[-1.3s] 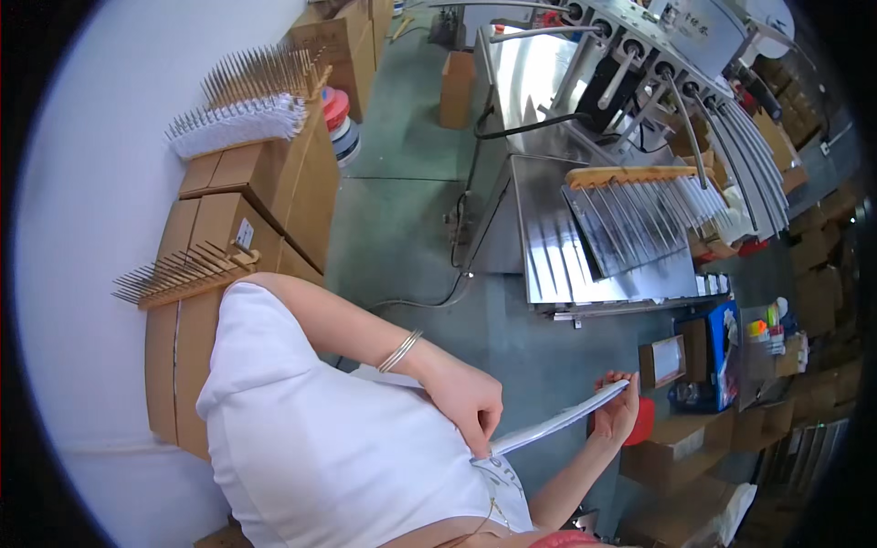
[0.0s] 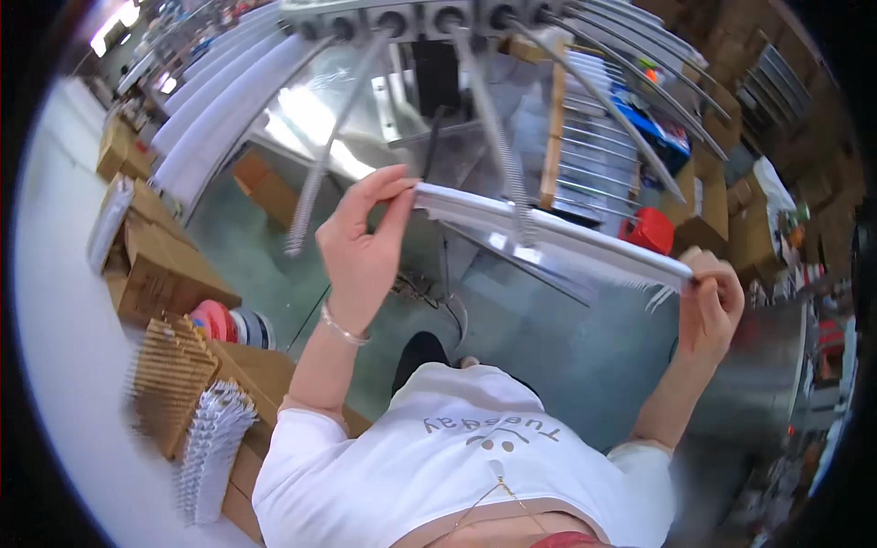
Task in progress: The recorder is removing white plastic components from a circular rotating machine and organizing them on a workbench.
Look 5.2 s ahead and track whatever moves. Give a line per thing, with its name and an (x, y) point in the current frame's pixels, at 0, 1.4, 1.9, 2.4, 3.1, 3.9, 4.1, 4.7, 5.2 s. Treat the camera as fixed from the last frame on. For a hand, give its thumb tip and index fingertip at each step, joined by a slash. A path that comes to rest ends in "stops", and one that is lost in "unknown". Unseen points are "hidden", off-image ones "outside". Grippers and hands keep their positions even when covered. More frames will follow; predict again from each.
metal transfer rod: (551, 226) (168, 372) (158, 371) (217, 401) (161, 357) (234, 252) (213, 171) (228, 215) (287, 416)
bunch of white plastic floss picks: (551, 240) (287, 399) (276, 403) (222, 381) (189, 360) (231, 251) (253, 187) (277, 139) (277, 139)
left hand: (406, 194)/(401, 168) (227, 271)/(177, 240) (223, 258)/(178, 211) (235, 224)/(174, 176) (227, 217)/(170, 175) (265, 204)/(243, 166) (273, 209)/(248, 172) (249, 240)/(237, 216) (255, 271)/(221, 228)

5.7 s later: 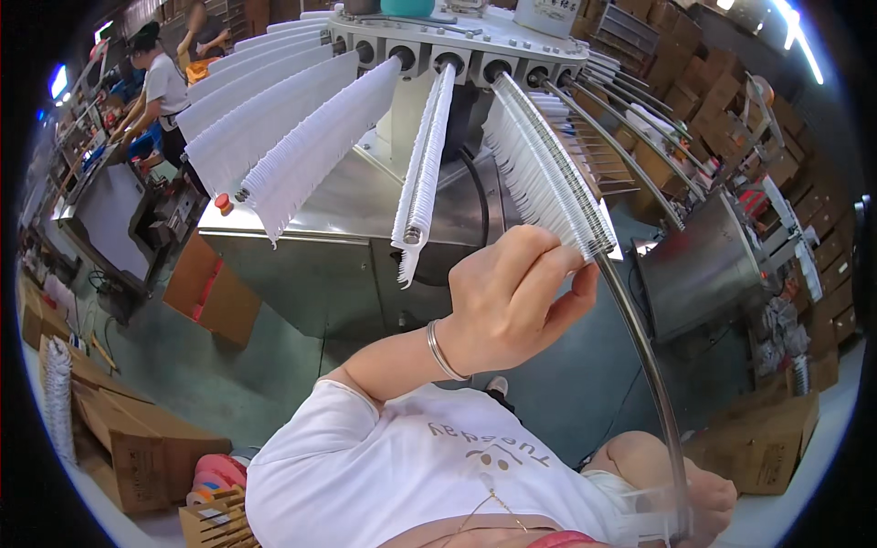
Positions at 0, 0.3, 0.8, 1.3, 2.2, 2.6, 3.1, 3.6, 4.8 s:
metal transfer rod: (655, 384) (652, 381) (586, 362) (649, 298) (658, 165) (616, 128) (598, 117) (597, 116) (625, 147)
bunch of white plastic floss picks: hidden hidden hidden hidden hidden (534, 120) (542, 129) (595, 120) (623, 142)
left hand: (575, 264)/(574, 258) (584, 287)/(585, 279) (616, 364)/(615, 303) (684, 245)/(683, 214) (641, 147)/(632, 134) (542, 146)/(529, 143) (526, 132)/(523, 128) (518, 124)/(510, 121) (585, 125)/(589, 130)
right hand: (696, 527)/(708, 495) (711, 506)/(710, 474) (702, 322)/(678, 325) (675, 215)/(667, 224) (681, 184)/(673, 184) (641, 134)/(635, 141) (612, 119)/(610, 124) (622, 115)/(620, 120) (658, 162)/(655, 159)

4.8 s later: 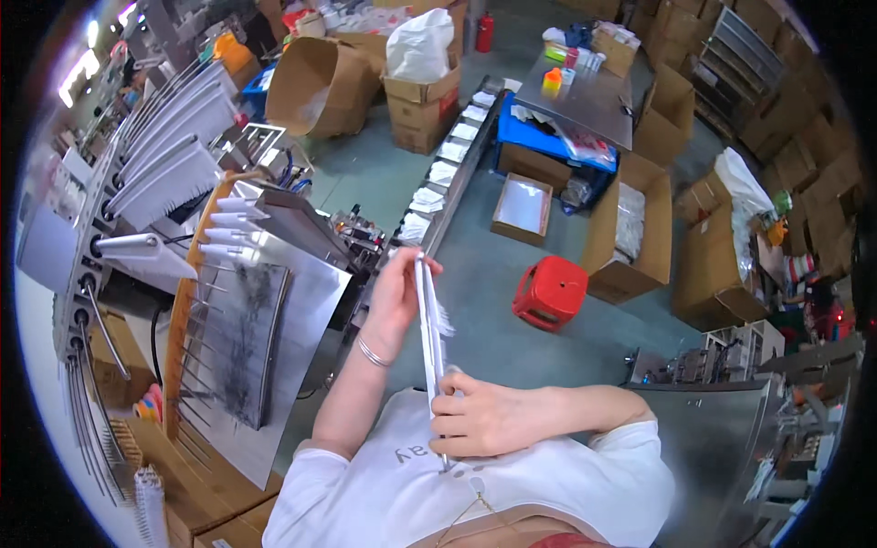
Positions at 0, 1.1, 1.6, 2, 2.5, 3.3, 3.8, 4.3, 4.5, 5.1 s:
metal transfer rod: (429, 349) (332, 547) (190, 519) (141, 493) (148, 513) (172, 547) hidden hidden hidden (81, 457)
bunch of white plastic floss picks: (433, 336) (337, 538) (205, 506) (161, 488) (160, 514) (148, 541) hidden hidden (119, 517) (89, 450)
left hand: (411, 247)/(420, 259) outside (178, 528)/(173, 523) (131, 472)/(118, 466) (124, 462)/(116, 459) unknown
right hand: (456, 442)/(448, 434) (289, 445)/(297, 458) (213, 509)/(214, 495) outside/(182, 534) unknown

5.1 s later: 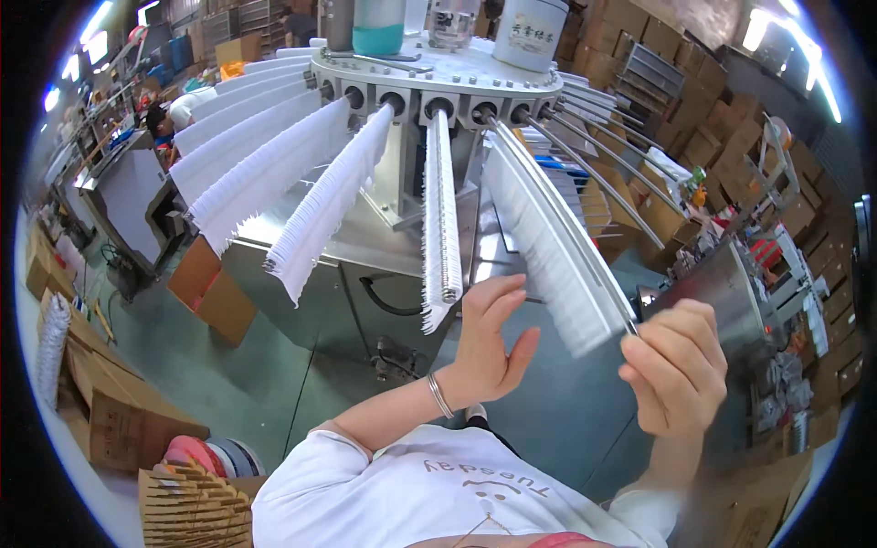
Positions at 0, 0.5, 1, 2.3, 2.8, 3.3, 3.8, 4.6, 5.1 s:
metal transfer rod: (575, 233) (600, 298) (654, 384) (693, 372) (689, 376) (690, 377) (538, 422) (669, 263) (653, 219)
bunch of white plastic floss picks: (551, 240) (540, 211) (540, 211) (540, 211) (540, 211) (540, 211) (540, 211) (540, 211) hidden
left hand: (530, 329)/(523, 292) (537, 319)/(536, 298) (581, 304)/(574, 292) (584, 308)/(570, 304) (576, 299)/(567, 299) (580, 317)/(562, 315) (615, 421)/(628, 353) (660, 237)/(658, 224) (607, 222)/(602, 218)
right hand: (620, 376)/(636, 348) (599, 418)/(626, 356) outside/(685, 520) (749, 489)/(727, 490) (745, 487)/(728, 484) (745, 481)/(728, 480) (652, 350)/(640, 345) (682, 327)/(681, 315) (692, 243)/(680, 245)

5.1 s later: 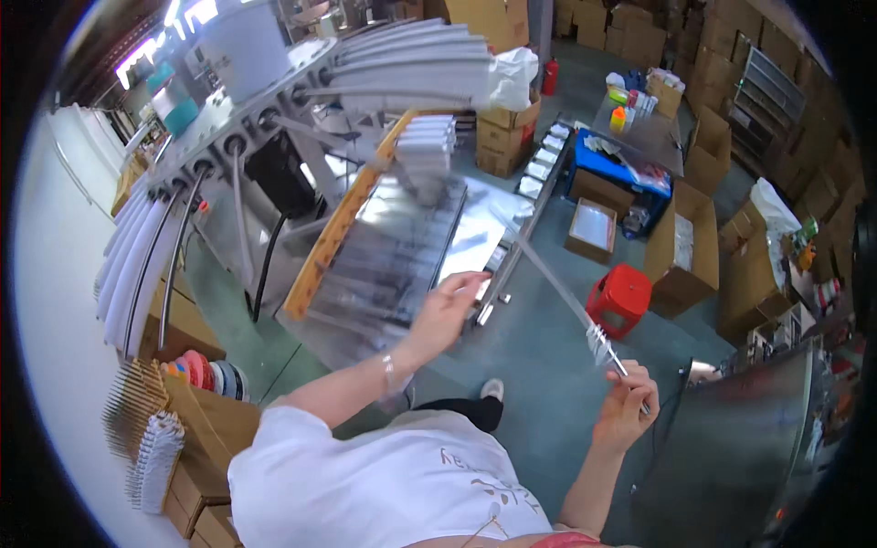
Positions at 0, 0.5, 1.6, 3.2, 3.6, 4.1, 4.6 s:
metal transfer rod: (575, 308) (558, 192) (530, 152) (545, 161) (539, 150) (527, 148) (540, 142)
bunch of white plastic floss picks: hidden hidden (414, 166) (516, 164) (546, 155) (509, 156) (541, 146)
left hand: (476, 288)/(485, 278) (386, 190)/(383, 184) (388, 173)/(385, 171) (471, 178)/(472, 174) (404, 162)/(400, 159) (438, 160)/(436, 156) (482, 148)/(479, 142)
right hand: (647, 391)/(624, 380) (646, 223)/(627, 228) (604, 158)/(590, 167) (586, 164)/(575, 174) (607, 148)/(593, 162) (568, 149)/(562, 157) (609, 144)/(602, 158)

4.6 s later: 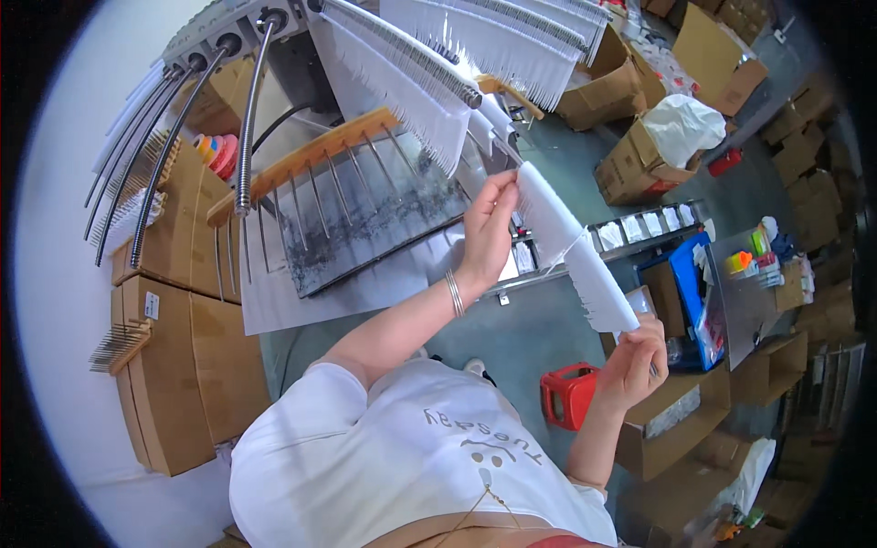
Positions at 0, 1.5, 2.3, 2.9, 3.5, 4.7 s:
metal transfer rod: (582, 244) (542, 193) (541, 365) (496, 401) (286, 461) (121, 276)
bunch of white plastic floss picks: (575, 249) (539, 204) (544, 361) (497, 400) (287, 461) (121, 283)
left hand: (511, 185)/(522, 174) (477, 146)/(481, 143) (590, 279)/(592, 290) (466, 404)/(457, 384) (256, 526)/(264, 519) (137, 210)/(136, 203)
right hand: (648, 337)/(625, 337) (623, 293)/(610, 303) (595, 403)/(592, 391) (541, 296)/(529, 301) (328, 353)/(326, 365) (111, 412)/(126, 407)

